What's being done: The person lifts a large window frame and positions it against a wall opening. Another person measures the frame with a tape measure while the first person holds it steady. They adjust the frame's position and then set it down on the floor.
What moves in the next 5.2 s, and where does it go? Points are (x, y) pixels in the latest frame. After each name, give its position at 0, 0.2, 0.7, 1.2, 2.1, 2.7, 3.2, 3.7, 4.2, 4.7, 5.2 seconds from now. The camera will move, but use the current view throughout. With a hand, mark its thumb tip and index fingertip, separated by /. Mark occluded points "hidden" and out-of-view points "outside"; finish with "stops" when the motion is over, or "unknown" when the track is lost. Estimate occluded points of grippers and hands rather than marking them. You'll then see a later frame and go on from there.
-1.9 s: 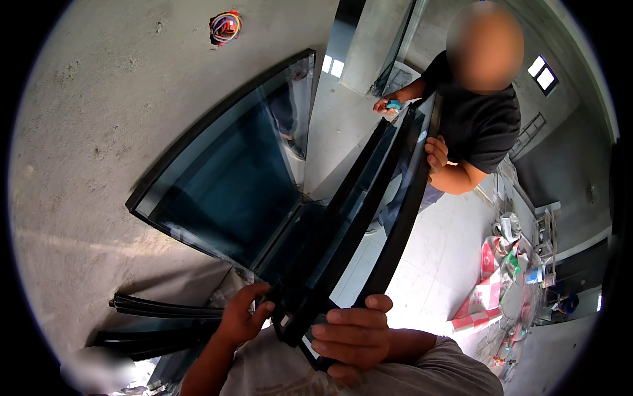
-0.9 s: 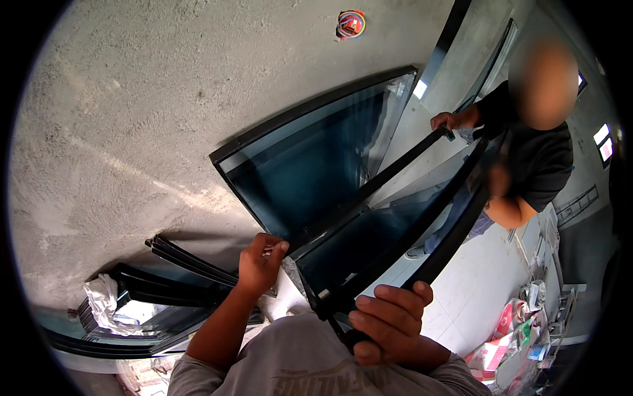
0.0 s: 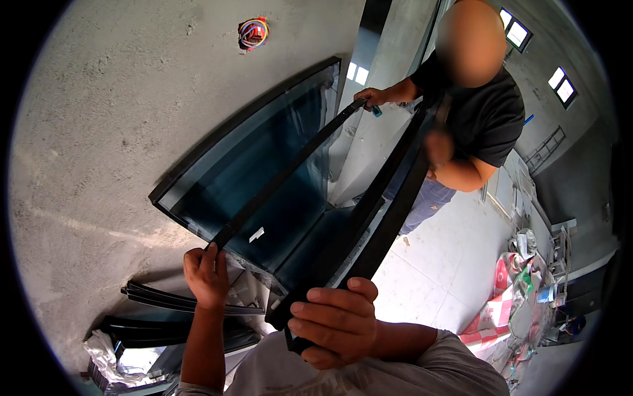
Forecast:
small black-framed glass pane: (292, 203) (292, 204) (313, 210) (323, 213) (311, 220) (311, 220) (312, 235) (349, 207) (313, 197) (316, 257) (332, 269)
large black-framed glass pane: (364, 243) (363, 243) (360, 239) (361, 241) (361, 239) (349, 256) (358, 259) (388, 235) (371, 231) (383, 274) (394, 273)
left hand: (221, 255)/(214, 245) (222, 256)/(215, 247) (249, 297)/(250, 284) (260, 311)/(264, 295) (172, 234)/(152, 207) (198, 247)/(176, 220) (284, 329)/(275, 278) (298, 323)/(280, 294) (301, 325)/(281, 303) (323, 328)/(295, 305) (333, 327)/(303, 310)
right hand: (308, 346)/(295, 321) (306, 349)/(291, 319) (300, 344)/(288, 315) (304, 347)/(291, 317) (304, 343)/(291, 317) (316, 347)/(307, 322) (324, 354)/(310, 327) (364, 293)/(357, 250) (415, 203)/(413, 195) (434, 204)/(429, 199) (439, 213)/(436, 210)

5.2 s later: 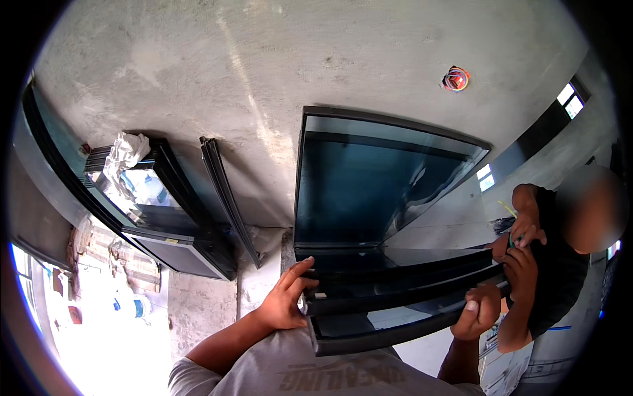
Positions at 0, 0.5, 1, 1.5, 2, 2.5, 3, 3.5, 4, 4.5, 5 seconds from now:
large black-framed glass pane: (404, 317) (404, 315) (404, 315) (406, 317) (403, 315) (403, 312) (422, 314) (434, 307) (429, 307) (408, 315) (402, 313)
left hand: (316, 316)/(316, 282) (317, 314)/(311, 283) (316, 316)/(311, 283) (317, 319)/(312, 284) (316, 317)/(314, 282) (318, 316)/(314, 281) (310, 321)/(303, 283) (300, 324)/(302, 285) (288, 305)/(301, 281) (305, 312)/(311, 288) (296, 178)/(295, 169)

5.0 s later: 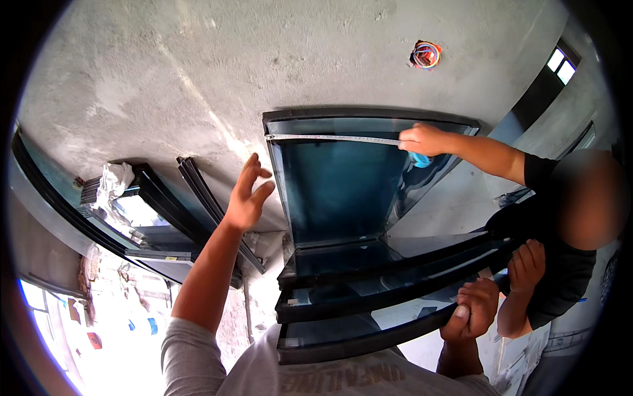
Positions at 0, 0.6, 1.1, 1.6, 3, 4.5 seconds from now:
large black-framed glass pane: (384, 318) (431, 297) (457, 297) (474, 291) (481, 285) (382, 332)
left hand: (268, 186)/(267, 176) (271, 165)/(267, 159) (264, 159)/(259, 156) (264, 157)/(266, 149) (259, 154)/(258, 152) (267, 305)/(279, 298)
right hand: (462, 305)/(461, 299) (450, 306)/(451, 300) (441, 313)/(449, 307) (446, 320)/(448, 309) (460, 320)/(460, 311) (473, 325)/(468, 316)

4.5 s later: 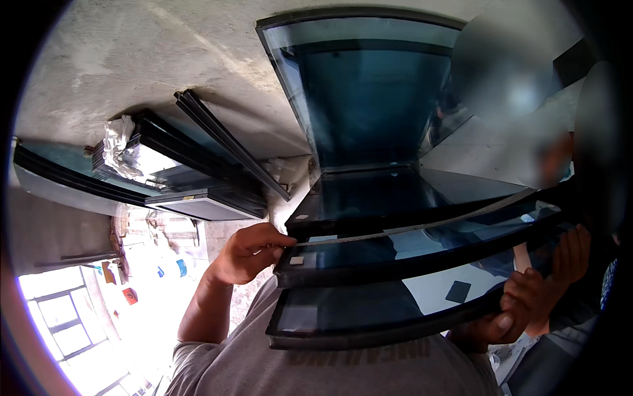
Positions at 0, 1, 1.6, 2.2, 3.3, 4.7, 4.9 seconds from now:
large black-framed glass pane: (405, 300) (505, 252) stops
left hand: (275, 253)/(289, 244) (247, 244)/(257, 236) (247, 245)/(261, 237) (249, 246)/(263, 238) (245, 251)/(262, 235) (256, 244)/(263, 233) (256, 244)/(264, 232)
right hand: (507, 317)/(504, 300) (483, 317)/(490, 293) stops

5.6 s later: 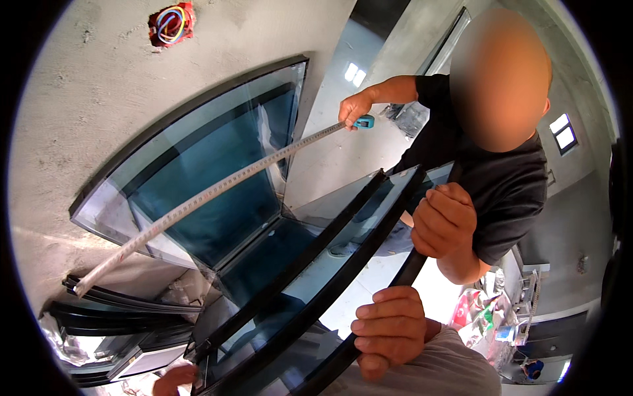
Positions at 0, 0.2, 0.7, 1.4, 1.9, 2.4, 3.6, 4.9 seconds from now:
small black-framed glass pane: (277, 257) (277, 257) (245, 290) (262, 263) (233, 221) (229, 204) (216, 218) (216, 218)
black-framed glass pane: (312, 277) (312, 277) (312, 277) (312, 277) (312, 277) (312, 277) (281, 281) (230, 256)
large black-framed glass pane: (346, 305) (357, 315) (303, 360) (304, 348) (305, 339) (310, 328) (307, 334) (274, 335)
left hand: outside/(187, 378) outside/(196, 381) (202, 373)/(188, 350) (177, 332)/(171, 323) (132, 277)/(125, 281) (115, 243)/(117, 264) outside/(190, 360) (102, 312)/(113, 285)
right hand: (369, 358)/(365, 340) (377, 358)/(374, 338) (384, 356)/(377, 336) (359, 336)/(362, 327) (349, 339)/(355, 327) (341, 335)/(349, 324) (338, 326)/(349, 322) (341, 329)/(352, 323)

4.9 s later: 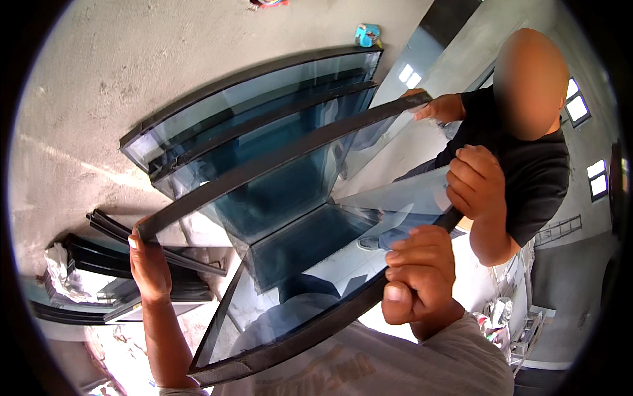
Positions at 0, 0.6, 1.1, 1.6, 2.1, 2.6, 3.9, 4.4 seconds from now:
black-framed glass pane: (287, 203) (261, 194) (265, 202) stops
large black-framed glass pane: (321, 277) (307, 291) (315, 303) (327, 317) (329, 322) (331, 324) (338, 326) (338, 324)
left hand: (130, 238)/(149, 216) (149, 255)/(145, 219) (176, 283)/(176, 257) (188, 288)/(187, 264) (190, 298)/(190, 273) (192, 298)/(192, 275) (204, 302)/(205, 279) (207, 301)/(207, 279)
right hand: (387, 279)/(396, 277) (403, 295)/(410, 292) (414, 319)/(421, 313) (420, 329)/(424, 323) (425, 335)/(428, 325) (423, 336)/(428, 328) stops

